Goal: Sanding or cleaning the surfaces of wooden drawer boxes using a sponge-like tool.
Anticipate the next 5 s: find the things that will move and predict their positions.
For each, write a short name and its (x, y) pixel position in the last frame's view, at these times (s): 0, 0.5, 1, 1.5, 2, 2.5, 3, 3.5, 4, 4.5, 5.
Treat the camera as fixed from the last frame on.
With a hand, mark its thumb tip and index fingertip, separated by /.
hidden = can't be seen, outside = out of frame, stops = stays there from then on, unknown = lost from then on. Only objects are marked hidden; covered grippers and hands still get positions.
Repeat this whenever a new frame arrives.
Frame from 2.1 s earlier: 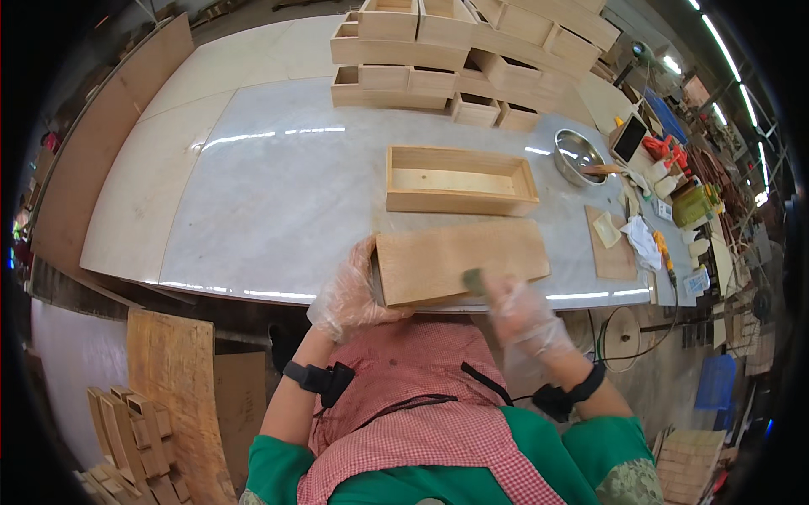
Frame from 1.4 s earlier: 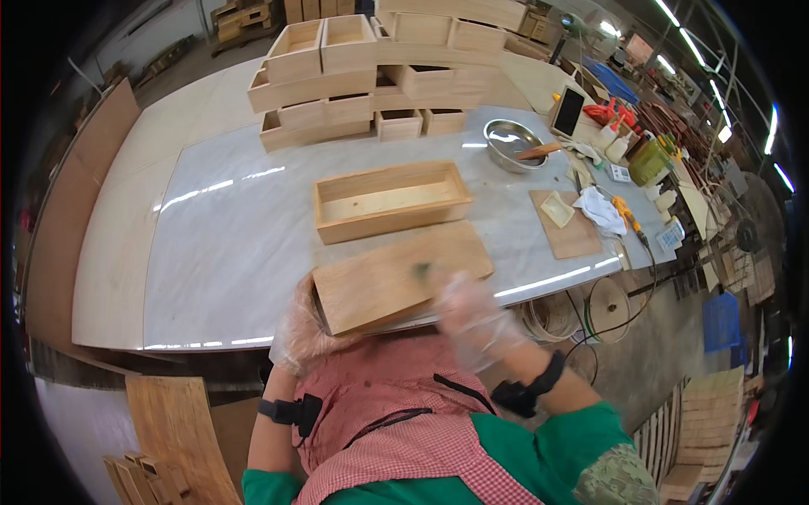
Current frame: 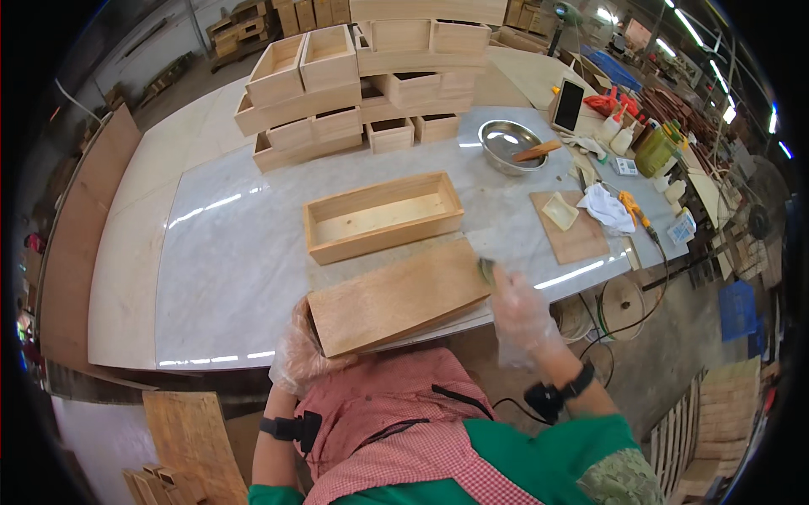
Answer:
long wooden drawer box: (398, 298) (337, 341) (210, 414) (132, 471) outside (149, 498) hidden hidden hidden hidden hidden
long wooden drawer box: (383, 217) (383, 217) (383, 217) (383, 217) (383, 217) (383, 217) (383, 217) (376, 231) (384, 241) (383, 249) (389, 248)
green stained wiping cloth: (488, 270) (502, 262) (356, 297) (348, 312) (341, 328) (334, 342) (521, 246) (519, 154) (505, 157) (457, 185) (402, 204)
left hand: (357, 362)/(317, 291) (357, 363)/(315, 302) (179, 423)/(164, 394) (153, 499)/(145, 492) outside (153, 482)/(132, 475) (301, 294)/(297, 260) (316, 271)/(313, 258) (320, 277)/(314, 277) (357, 317)/(329, 272) (369, 312)/(340, 279)
right hand: (498, 291)/(496, 272) (488, 287)/(482, 275) (341, 313)/(343, 311) (278, 343)/(293, 347) (271, 352)/(292, 358) (334, 350)/(341, 343) (532, 251)/(516, 238) (528, 160)/(528, 158) (516, 160)/(516, 159) (468, 199)/(463, 193) (417, 212)/(421, 208)

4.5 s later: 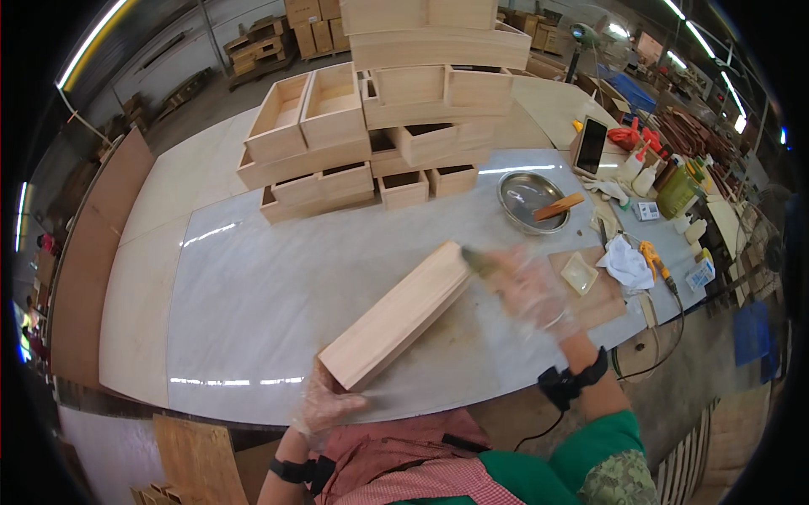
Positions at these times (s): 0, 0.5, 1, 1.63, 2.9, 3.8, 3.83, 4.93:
long wooden drawer box: (397, 316) (401, 315) (402, 314) (401, 317) (408, 312) (410, 310) (414, 310) (406, 312)
green stained wiping cloth: (475, 260) (417, 278) (393, 313) (453, 238) (351, 350) (347, 373) (352, 377) (379, 335)
left hand: (368, 394)/(342, 345) (381, 385)/(353, 349) stops
right hand: (486, 277)/(481, 268) (433, 288)/(437, 283) (432, 295)/(434, 288) (456, 258)/(454, 250) (377, 373)/(367, 365) (374, 390)/(358, 382) (374, 390)/(359, 382) (403, 342)/(404, 335)

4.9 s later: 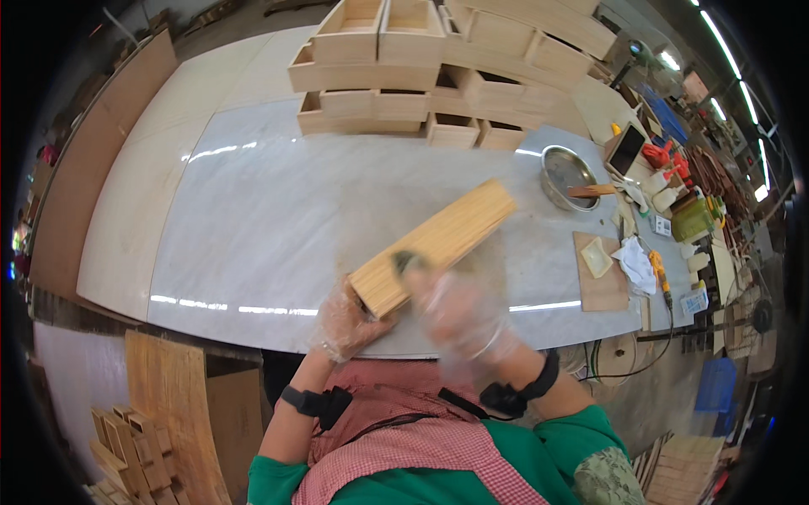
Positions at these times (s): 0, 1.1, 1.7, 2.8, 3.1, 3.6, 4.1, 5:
long wooden drawer box: (434, 247) (415, 225) (390, 199) (408, 183) (406, 187) (409, 182) (398, 194) (438, 195)
green stained wiping cloth: (407, 264) (451, 214) (402, 125) (455, 158) (421, 103) (398, 195) (436, 133) (528, 181)
left hand: (398, 314)/(370, 276) (416, 288)/(379, 171) (413, 249)/(365, 174) (414, 252)/(376, 174) (418, 251)/(378, 174) (403, 233)/(387, 173) (410, 256)/(377, 173) (431, 255)/(399, 159)
right hand: (432, 275)/(433, 268) (503, 247)/(491, 194) (446, 168)/(438, 153) (482, 187)/(468, 169) (450, 115)/(441, 106) (439, 235)/(426, 209) (475, 150)/(465, 132) (535, 204)/(534, 191)

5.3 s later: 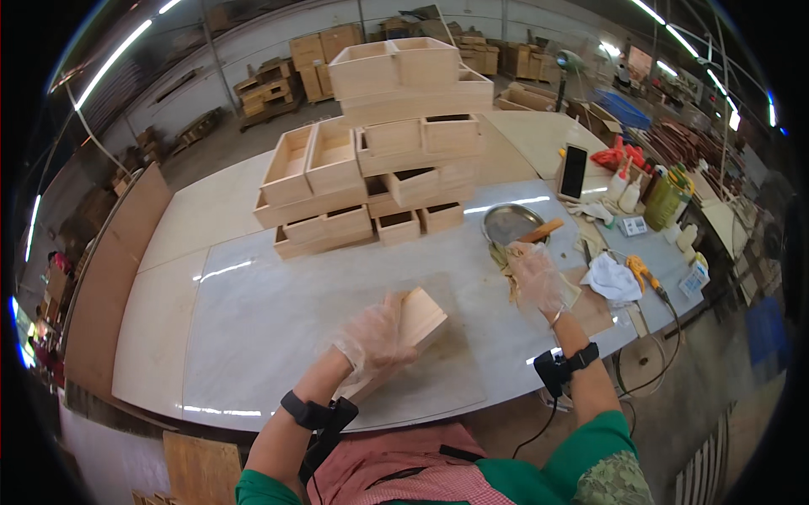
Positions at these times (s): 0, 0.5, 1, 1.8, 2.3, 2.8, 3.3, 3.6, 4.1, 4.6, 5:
long wooden drawer box: (394, 338) (387, 353) (378, 364) (395, 345) stops
green stained wiping cloth: (502, 258) (514, 243) (527, 245) (357, 360) (382, 343) (368, 355) (423, 310) (336, 378) (341, 385) (332, 367) (347, 394)
left hand: (413, 355)/(395, 298) (372, 394)/(342, 326) (340, 436)/(309, 388) (367, 407)/(343, 372) (367, 407)/(341, 376) (365, 407)/(340, 379) (370, 407)/(344, 372) (369, 405)/(343, 376) stops
right hand: (508, 269)/(507, 255) (520, 244)/(519, 245) (531, 252)/(531, 245) (381, 377)/(377, 374) (401, 349)/(397, 334) (391, 375)/(384, 369) (426, 333)/(425, 330) (365, 394)/(365, 390) (364, 393)/(361, 386) (353, 383)/(345, 377) (364, 401)/(369, 398)

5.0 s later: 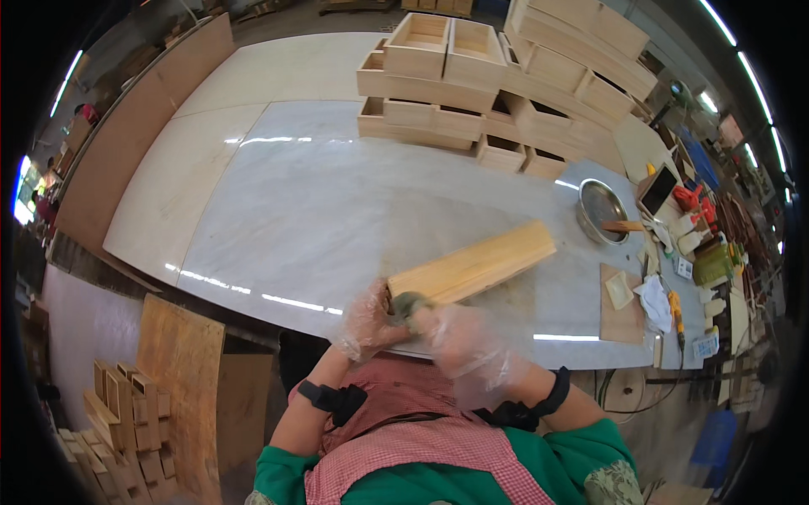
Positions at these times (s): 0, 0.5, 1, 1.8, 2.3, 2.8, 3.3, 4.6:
long wooden drawer box: (471, 269) (465, 270) (462, 268) (471, 266) (490, 242) (516, 210) (528, 211) (529, 226)
green stained wiping cloth: (408, 306) (469, 281) (555, 240) (395, 304) (552, 235) (552, 169) (544, 196) (558, 169)
left hand: (418, 326)/(403, 287) (417, 323)/(397, 284) (411, 320)/(393, 285) (415, 324)/(398, 279) (482, 307)/(457, 204) (520, 267)/(490, 200) (530, 265)/(506, 207) (524, 275)/(508, 221)
right hand: (428, 320)/(431, 318) (483, 294)/(481, 282) (565, 252)/(567, 242) (424, 308)/(435, 297) (558, 257)/(561, 217) (562, 197)/(567, 177) (554, 213)/(557, 197) (572, 193)/(582, 167)

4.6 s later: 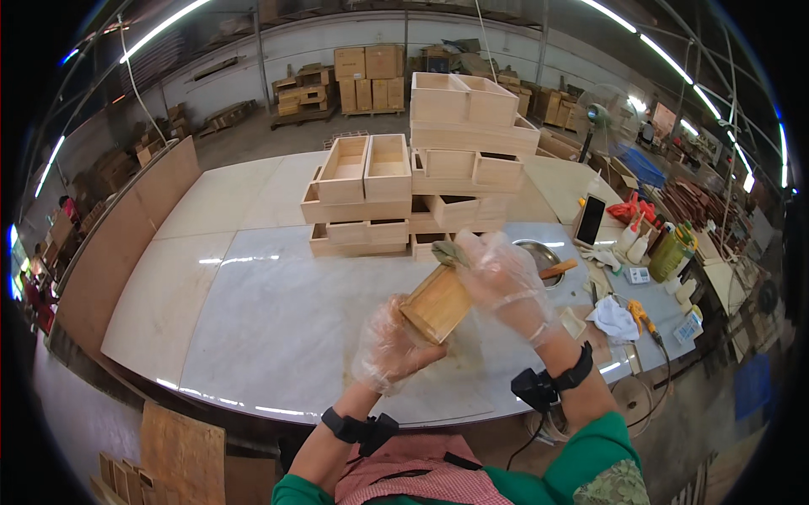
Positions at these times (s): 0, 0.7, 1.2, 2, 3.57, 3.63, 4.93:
long wooden drawer box: (440, 303) (441, 288) (440, 303) (437, 323) (438, 327) (434, 324) (409, 350)
green stained wiping cloth: (447, 254) (434, 304) (452, 264) (484, 304) (469, 271) (460, 272) (461, 331)
left hand: (446, 341)/(422, 304) (452, 329)/(424, 290) (454, 339)/(428, 302) (422, 358)/(413, 300) (418, 361)/(410, 304) (419, 360)/(411, 304) (402, 405)/(402, 405)
right hand: (465, 267)/(466, 245) (452, 321)/(449, 290) (467, 277)/(467, 251) (493, 316)/(487, 292) (485, 295)/(474, 276) (469, 292)/(456, 275) (461, 339)/(461, 329)

